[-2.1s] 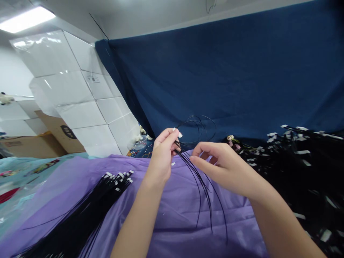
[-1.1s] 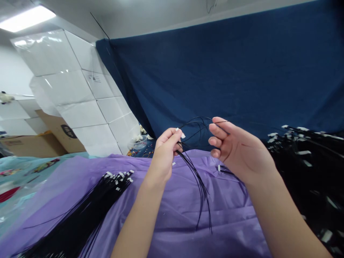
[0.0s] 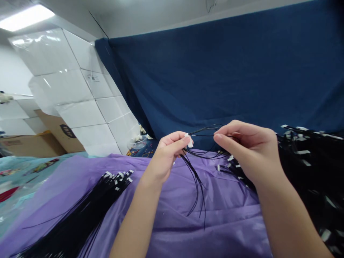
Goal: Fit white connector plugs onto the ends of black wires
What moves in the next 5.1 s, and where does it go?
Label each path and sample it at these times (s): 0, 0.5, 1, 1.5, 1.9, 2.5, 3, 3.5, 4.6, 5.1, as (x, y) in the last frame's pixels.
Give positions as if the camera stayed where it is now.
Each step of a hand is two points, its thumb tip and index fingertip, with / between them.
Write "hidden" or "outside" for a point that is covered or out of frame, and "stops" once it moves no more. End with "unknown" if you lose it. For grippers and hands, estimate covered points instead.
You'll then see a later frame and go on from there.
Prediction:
black wire bundle with white connectors: (195, 152) (195, 153) (196, 153) (198, 156) (198, 157) (198, 160) (200, 160) (200, 159) (189, 149) (190, 147)
left hand: (191, 136)/(191, 145) (191, 139)/(190, 148) (191, 139)/(190, 146) (197, 144)/(194, 151) (198, 145)/(196, 153) (199, 149)/(198, 155) (200, 149)/(199, 156) (199, 144)/(197, 153) (183, 130)/(181, 136) (183, 131)/(182, 137)
right hand: (215, 136)/(217, 139) (213, 140)/(214, 143) (214, 142)/(214, 146) (213, 141)/(213, 142) (205, 146)/(205, 142) (206, 149)/(205, 150) (206, 150)/(204, 152) (206, 146)/(204, 145) (202, 159)/(186, 160) (199, 150)/(199, 148)

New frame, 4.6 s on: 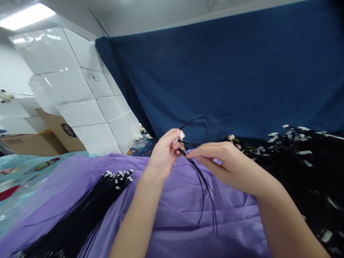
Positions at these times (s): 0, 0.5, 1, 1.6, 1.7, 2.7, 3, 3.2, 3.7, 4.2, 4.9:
black wire bundle with white connectors: (190, 149) (190, 147) (190, 147) (191, 147) (192, 148) (196, 151) (197, 150) (197, 150) (199, 153) (201, 156) (202, 158)
left hand: (183, 130)/(182, 136) (184, 131)/(182, 137) (184, 131)/(183, 138) (187, 133)/(184, 140) (188, 134)/(186, 141) (195, 138)/(193, 140) (194, 137)/(193, 141) (194, 137)/(193, 141) (199, 141)/(198, 147) (202, 143)/(202, 149) (205, 147)/(204, 156)
right hand: (202, 158)/(186, 160) (200, 150)/(200, 148) (288, 98)/(274, 106) (225, 132)/(229, 132) (220, 135)/(223, 137) (220, 144)/(224, 147) (219, 145)/(223, 149) (219, 146)/(222, 149) (218, 139)/(219, 139) (208, 145)/(205, 148) (209, 147)/(205, 150)

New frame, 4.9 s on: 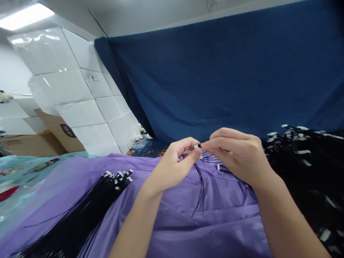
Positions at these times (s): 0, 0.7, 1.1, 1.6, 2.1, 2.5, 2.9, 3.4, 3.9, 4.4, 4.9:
black wire bundle with white connectors: (202, 158) (204, 158) (204, 161) (205, 164) (210, 171) (206, 165) (195, 145) (192, 142) (190, 150) (191, 153) (190, 156)
left hand: (204, 147)/(203, 156) (208, 153)/(202, 158) (206, 160)/(199, 161) (210, 167)/(202, 166) (216, 173)/(207, 170) (212, 163)/(205, 163) (191, 131)/(187, 138) (180, 128)/(179, 134) (178, 129)/(175, 135) (172, 127)/(169, 136) (165, 127)/(169, 133)
right hand: (208, 147)/(204, 151) (210, 146)/(207, 147) (208, 151)/(205, 155) (209, 155)/(206, 159) (213, 157)/(210, 164) (209, 153)/(206, 156) (217, 141)/(215, 140) (194, 156)/(206, 167) (196, 164)/(210, 174) (189, 169)/(207, 176) (186, 174)/(208, 179)

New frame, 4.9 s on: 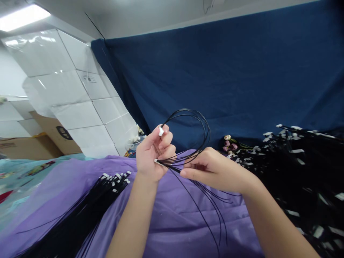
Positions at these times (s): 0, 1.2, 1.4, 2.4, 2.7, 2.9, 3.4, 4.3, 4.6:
black wire bundle with white connectors: (185, 157) (185, 153) (180, 148) (190, 156) (190, 157) (190, 158) (190, 159) stops
left hand: (161, 129)/(164, 135) (164, 125)/(167, 124) (159, 125)/(160, 124) (176, 127)/(177, 127) (174, 129)/(178, 128) (173, 130)/(178, 129) (174, 131)/(179, 131) (177, 134)/(179, 136) (179, 134)/(181, 138)
right hand: (182, 175)/(203, 180) (204, 147)/(201, 142) (213, 130)/(212, 121) (205, 137)/(203, 144) (201, 138)/(207, 160) (201, 138)/(206, 159) (200, 140)/(204, 158) (197, 152)/(219, 164) (195, 151)/(216, 162)

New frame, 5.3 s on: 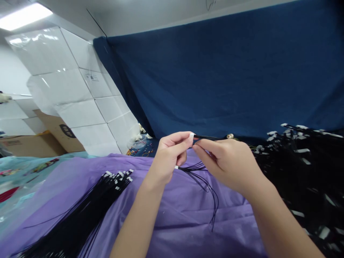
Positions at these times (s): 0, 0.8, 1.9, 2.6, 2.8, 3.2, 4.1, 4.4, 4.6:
black wire bundle with white connectors: (198, 165) (199, 167) (200, 168) (186, 147) (184, 148) (185, 148) (188, 148) (189, 151) (191, 152)
left hand: (195, 136)/(195, 141) (197, 138)/(198, 141) (196, 137)/(198, 139) (162, 125)/(166, 124) (162, 125)/(166, 124) (163, 125)/(166, 123) (167, 123)/(169, 123) (171, 124)/(171, 124) (173, 124)/(174, 127)
right hand: (197, 148)/(207, 158) (195, 150)/(202, 159) (196, 149)/(204, 157) (197, 155)/(196, 156) (191, 157)/(190, 161) (192, 154)/(192, 158) (232, 115)/(219, 117) (263, 106)/(239, 101) (280, 104)/(247, 92)

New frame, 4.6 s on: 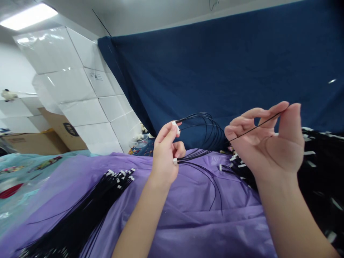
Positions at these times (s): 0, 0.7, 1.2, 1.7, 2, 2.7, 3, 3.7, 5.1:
black wire bundle with white connectors: (196, 152) (201, 155) (201, 156) (202, 156) (204, 156) (203, 165) (202, 165) (204, 166) (179, 147)
left hand: (178, 124)/(179, 126) (185, 126)/(184, 128) (186, 126)/(186, 126) (187, 127)/(188, 126) (190, 129)/(193, 126) (196, 132)/(197, 137) (196, 133)/(199, 138) (198, 132)/(201, 137) (162, 125)/(167, 122)
right hand: (289, 105)/(255, 92) (213, 140)/(216, 144) (212, 142)/(215, 147) (212, 141)/(217, 148) (212, 141)/(219, 149) (207, 144)/(203, 141) (207, 144)/(201, 144) (207, 146)/(201, 147) (193, 166)/(194, 172)

